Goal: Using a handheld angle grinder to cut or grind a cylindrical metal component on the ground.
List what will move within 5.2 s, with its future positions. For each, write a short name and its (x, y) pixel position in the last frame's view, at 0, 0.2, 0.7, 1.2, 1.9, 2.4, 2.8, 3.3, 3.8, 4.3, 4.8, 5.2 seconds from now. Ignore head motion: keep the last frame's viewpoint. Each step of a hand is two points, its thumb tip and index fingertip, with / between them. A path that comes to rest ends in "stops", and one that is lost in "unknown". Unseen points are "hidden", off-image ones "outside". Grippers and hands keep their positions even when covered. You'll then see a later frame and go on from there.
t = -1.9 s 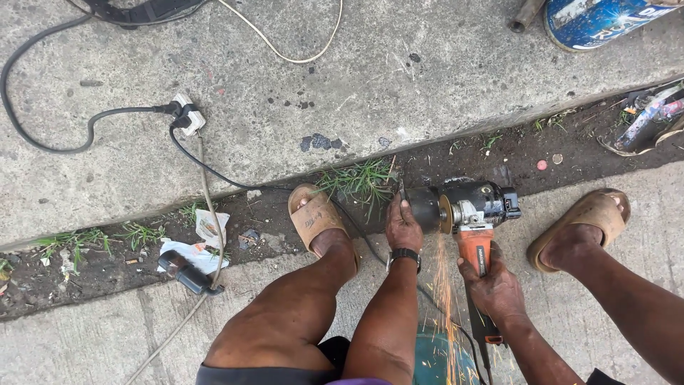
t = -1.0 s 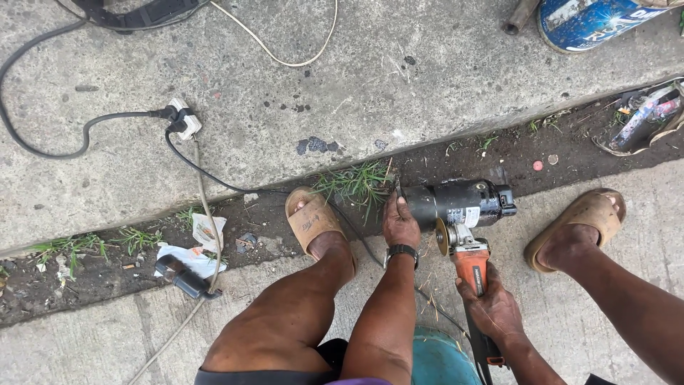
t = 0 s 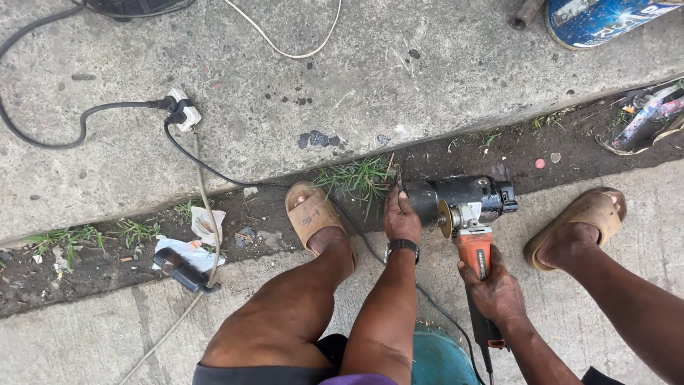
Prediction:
orange and black angle grinder: (476, 265) (476, 264) (475, 259) (474, 258) (473, 261) (475, 292) (503, 273) (499, 283) (526, 271) (568, 234) (533, 232) (522, 236)
black cylindrical metal component: (454, 200) (455, 201) (455, 203) (456, 202) (455, 201) (454, 197) (451, 213) (449, 247) (449, 241) (444, 241) (453, 239) (450, 238)
left hand: (401, 197)/(396, 186) (401, 198)/(395, 188) (401, 199)/(396, 190) (402, 200)/(396, 189) (400, 195)/(395, 187) (398, 189)/(393, 181) (401, 220)/(393, 205) (400, 237)/(391, 225) (398, 226)/(385, 228) (391, 229)/(374, 231) (398, 221)/(387, 241) (390, 222)/(386, 237)
right hand: (463, 262)/(479, 249) (463, 261)/(479, 249) (462, 255)/(484, 242) (460, 255)/(478, 260) (460, 260)/(477, 248) (464, 287)/(485, 272) (490, 275)/(512, 256) (489, 281)/(506, 267) (519, 262)/(530, 257) (556, 231)/(558, 230) (532, 229)/(524, 223) (531, 233)/(509, 229)

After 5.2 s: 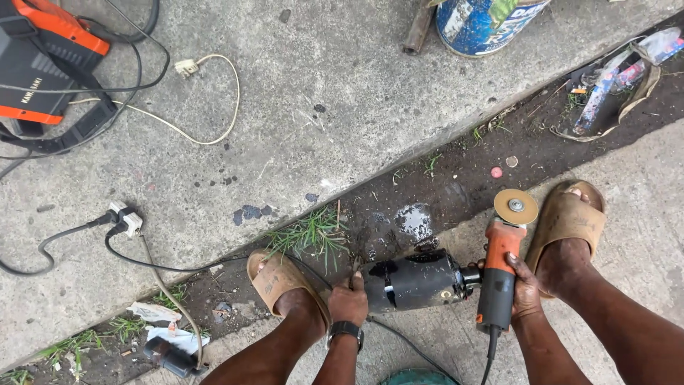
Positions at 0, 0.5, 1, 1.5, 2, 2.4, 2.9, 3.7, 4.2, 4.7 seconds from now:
orange and black angle grinder: (501, 259) (527, 218) (562, 238) (477, 276) (384, 249) (308, 260) (483, 356) (475, 319) (474, 304) (471, 304)
black cylindrical metal component: (417, 281) (424, 254) (430, 212) (384, 314) stops
left hand: (357, 273)/(360, 287) (363, 251)/(372, 275) (372, 218)/(368, 224) outside/(442, 315) outside/(403, 322) outside/(364, 308) outside outside outside outside
right hand: (508, 255)/(487, 253) (534, 220)/(504, 220) (566, 245)/(540, 228) (475, 294)/(457, 263) (525, 311)/(461, 242) (454, 367)/(383, 305) (492, 377)/(452, 327) (461, 329)/(483, 320) (461, 316)/(472, 307) (459, 315)/(468, 306)

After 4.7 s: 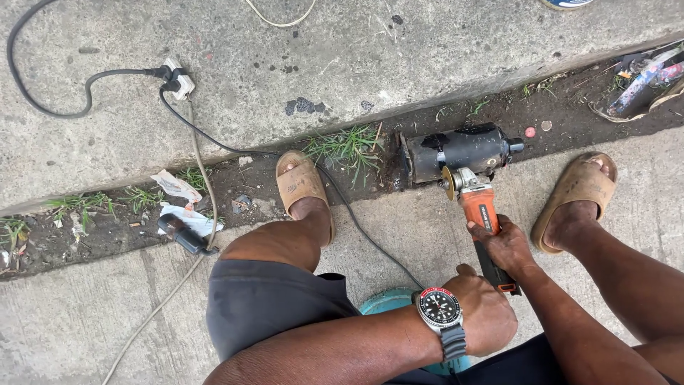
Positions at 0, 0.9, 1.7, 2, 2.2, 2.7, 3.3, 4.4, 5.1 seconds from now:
orange and black angle grinder: (481, 219) (482, 221) (482, 211) (482, 206) (482, 202) (482, 194) (485, 220) (484, 219) (482, 199)
left hand: (498, 319)/(493, 323) (500, 321)/(495, 325) (505, 318)/(497, 321) (503, 322)/(493, 329) (509, 321)/(496, 323) (510, 332)/(494, 337) (504, 343)/(485, 346) (499, 340)/(487, 344) (499, 338)/(486, 337)
right hand: (469, 225)/(477, 223) (469, 227)/(477, 229) (469, 218)/(478, 220) (469, 212)/(477, 214) (470, 208)/(478, 209) (470, 200)/(478, 206) (473, 225)/(486, 225) (471, 223)/(482, 219) (469, 205)/(477, 209)

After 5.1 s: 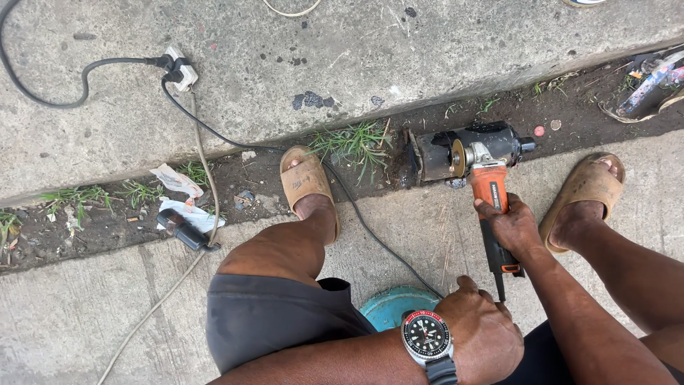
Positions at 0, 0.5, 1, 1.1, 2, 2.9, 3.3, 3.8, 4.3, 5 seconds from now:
orange and black angle grinder: (491, 197) (490, 188) (492, 196) (491, 204) (491, 213) (491, 210) (492, 199) (489, 194) (489, 206) (490, 197)
left hand: (509, 337)/(494, 336) (509, 337)/(494, 339) (506, 336)/(491, 336) (502, 344)/(492, 344) (503, 339)/(492, 341) (507, 340)/(496, 339) (513, 337)/(494, 337) (495, 330)/(482, 322) (498, 327)/(484, 324) (502, 332)/(490, 328)
right hand: (478, 203)/(485, 207) (479, 194)/(485, 198) (480, 201)/(484, 208) (480, 209)/(486, 216) (478, 219)/(488, 219) (479, 216)/(487, 218) (479, 206)/(487, 204) (471, 200)/(490, 197) (477, 211)/(488, 212) (477, 202)/(487, 203)

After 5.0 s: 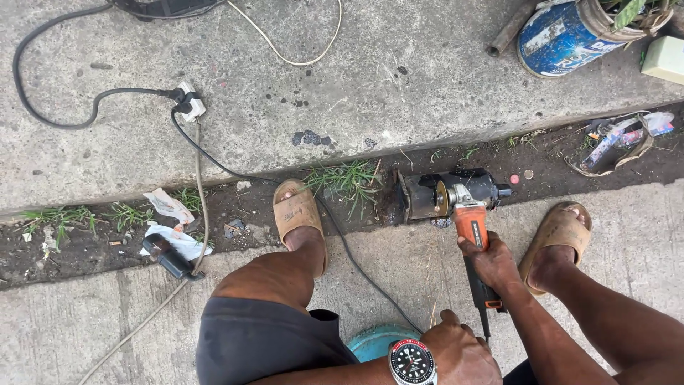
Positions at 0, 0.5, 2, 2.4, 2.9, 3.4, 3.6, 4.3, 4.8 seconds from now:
left hand: (487, 371)/(474, 368) (485, 373)/(474, 371) (488, 380)/(473, 378) (490, 380)/(470, 375) (496, 376)/(472, 371) (494, 382)/(473, 376) (490, 376)/(475, 362) (489, 374)/(478, 370) (501, 377)/(488, 374)

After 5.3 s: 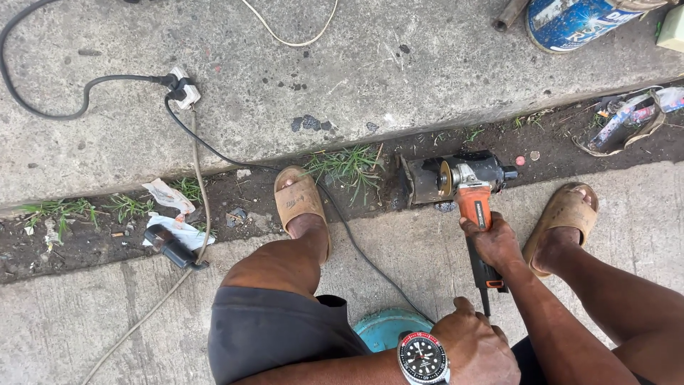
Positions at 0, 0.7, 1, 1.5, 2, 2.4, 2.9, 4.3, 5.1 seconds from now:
orange and black angle grinder: (476, 216) (475, 213) (472, 219) (473, 210) (480, 263) (480, 224) (477, 215) (477, 250) (482, 249)
left hand: (507, 359)/(492, 351) (504, 361)/(483, 358) (496, 360)/(474, 361) (494, 357)/(472, 353) (492, 372)/(476, 368) (494, 359)/(478, 347) (498, 360)/(480, 353) (427, 244)/(415, 250) (405, 183)/(395, 181)
right hand: (463, 220)/(477, 223) (462, 217)/(475, 218) (461, 222)/(474, 226) (461, 215)/(475, 213) (468, 266)/(478, 269) (471, 229)/(478, 221) (465, 221)/(473, 221) (462, 252)/(476, 251) (472, 253)/(477, 252)

